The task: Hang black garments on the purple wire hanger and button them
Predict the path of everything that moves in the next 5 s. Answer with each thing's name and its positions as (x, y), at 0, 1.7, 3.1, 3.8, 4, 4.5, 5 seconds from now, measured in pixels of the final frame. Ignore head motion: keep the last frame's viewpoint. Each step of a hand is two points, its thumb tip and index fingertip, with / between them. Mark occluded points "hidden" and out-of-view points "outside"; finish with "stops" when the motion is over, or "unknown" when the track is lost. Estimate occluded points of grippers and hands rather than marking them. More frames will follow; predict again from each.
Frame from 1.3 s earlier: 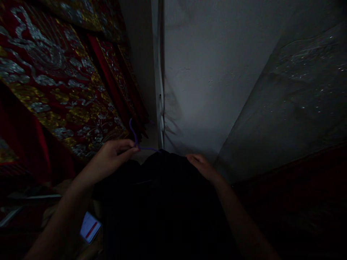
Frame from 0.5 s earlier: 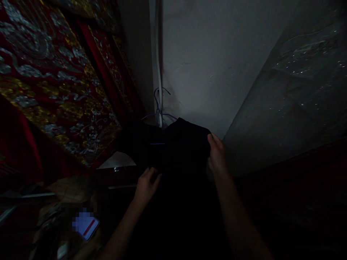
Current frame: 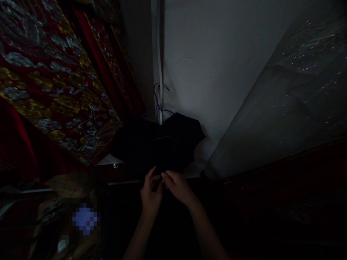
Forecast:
black garment: (162, 170) (158, 171) (150, 191) (155, 181) (163, 174) (170, 172) (162, 169)
left hand: (161, 181)/(154, 168) (129, 161)/(131, 165) (143, 167)/(143, 163) (131, 128)/(135, 121) (128, 125)/(133, 123) (126, 120)/(128, 121) (129, 122)/(130, 121)
right hand: (162, 174)/(164, 184) (167, 162)/(166, 171) (171, 139)/(165, 138) (174, 142)/(169, 143) (197, 124)/(196, 117) (201, 117)/(199, 125) (199, 127)/(188, 125)

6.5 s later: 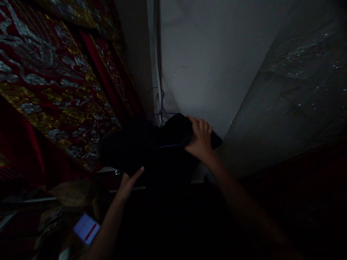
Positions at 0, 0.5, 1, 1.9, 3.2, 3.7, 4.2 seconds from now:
black garment: (162, 173) (161, 178) (160, 181) (165, 175) (162, 211) (169, 211) (158, 202)
left hand: (141, 167)/(136, 161) (144, 175)/(140, 170) (149, 184)/(132, 179) (165, 175)/(166, 175) (147, 165)/(146, 166) (165, 182)/(170, 184) (138, 183)/(136, 184)
right hand: (184, 139)/(188, 117) (176, 163)/(177, 168) (166, 180)/(167, 191) (169, 130)/(169, 137) (170, 174)/(173, 169) (181, 162)/(174, 162) (183, 144)/(184, 148)

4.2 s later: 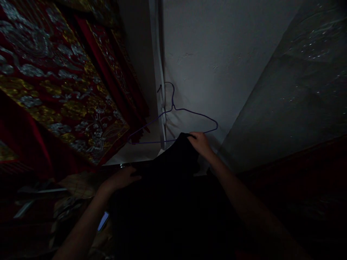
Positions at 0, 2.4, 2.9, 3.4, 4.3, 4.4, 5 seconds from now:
black garment: (163, 194) (184, 165) (160, 198) (146, 192) (172, 167) (173, 168) (168, 164)
purple wire hanger: (173, 123) (184, 106) (155, 149) (122, 165) (163, 118) stops
left hand: (143, 175)/(140, 176) (141, 115)/(142, 113) (159, 163)/(163, 160) (110, 185)/(113, 195) (165, 167)/(168, 155) (167, 167)/(168, 165) (166, 179)/(160, 167)
right hand: (187, 137)/(188, 141) (239, 121)/(228, 121) (189, 224)/(173, 182) (185, 142)/(181, 132) (211, 129)/(211, 127) (212, 129)/(212, 127) (167, 176)/(171, 181)

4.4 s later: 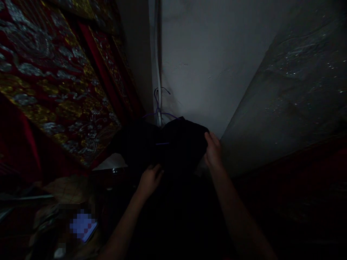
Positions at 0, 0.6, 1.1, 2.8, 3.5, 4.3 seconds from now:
black garment: (167, 172) (163, 168) (164, 165) (158, 182) (168, 186) (154, 177)
left hand: (162, 171)/(163, 169) (160, 183)/(154, 172) (162, 185)/(163, 183) (139, 159)/(141, 160) (162, 174)/(164, 178) (122, 141)/(124, 141)
right hand: (205, 134)/(205, 132) (161, 181)/(164, 186) (164, 171)/(164, 179) (163, 170)/(164, 172) (172, 149)/(170, 149) (172, 139)/(177, 145)

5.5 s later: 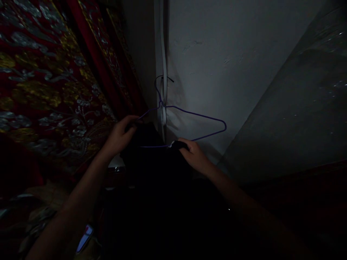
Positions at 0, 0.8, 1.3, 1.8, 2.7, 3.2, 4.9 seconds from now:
black garment: (158, 188) (188, 174) (179, 172) (171, 168) (164, 193) (166, 159) (157, 176)
purple wire hanger: (167, 123) (168, 115) (164, 115) (162, 114) (154, 144) (184, 107) (170, 119)
left hand: (135, 128)/(141, 120) (136, 119)/(138, 120) (144, 114)/(147, 114) (137, 121)/(136, 118) (177, 140)/(179, 142) (123, 148)/(135, 154) (140, 186)/(141, 184)
right hand: (180, 148)/(177, 151) (223, 121)/(226, 126) unknown

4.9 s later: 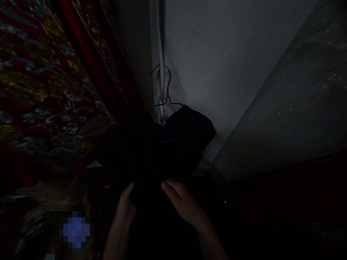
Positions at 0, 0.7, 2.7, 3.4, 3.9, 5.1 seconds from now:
black garment: (155, 173) (154, 175) (156, 177) (173, 212) (161, 193) (184, 177)
right hand: (162, 183)/(165, 196) (166, 184)/(167, 191) (171, 171)/(171, 182) (180, 172)/(182, 179) (188, 132)/(192, 139) unknown

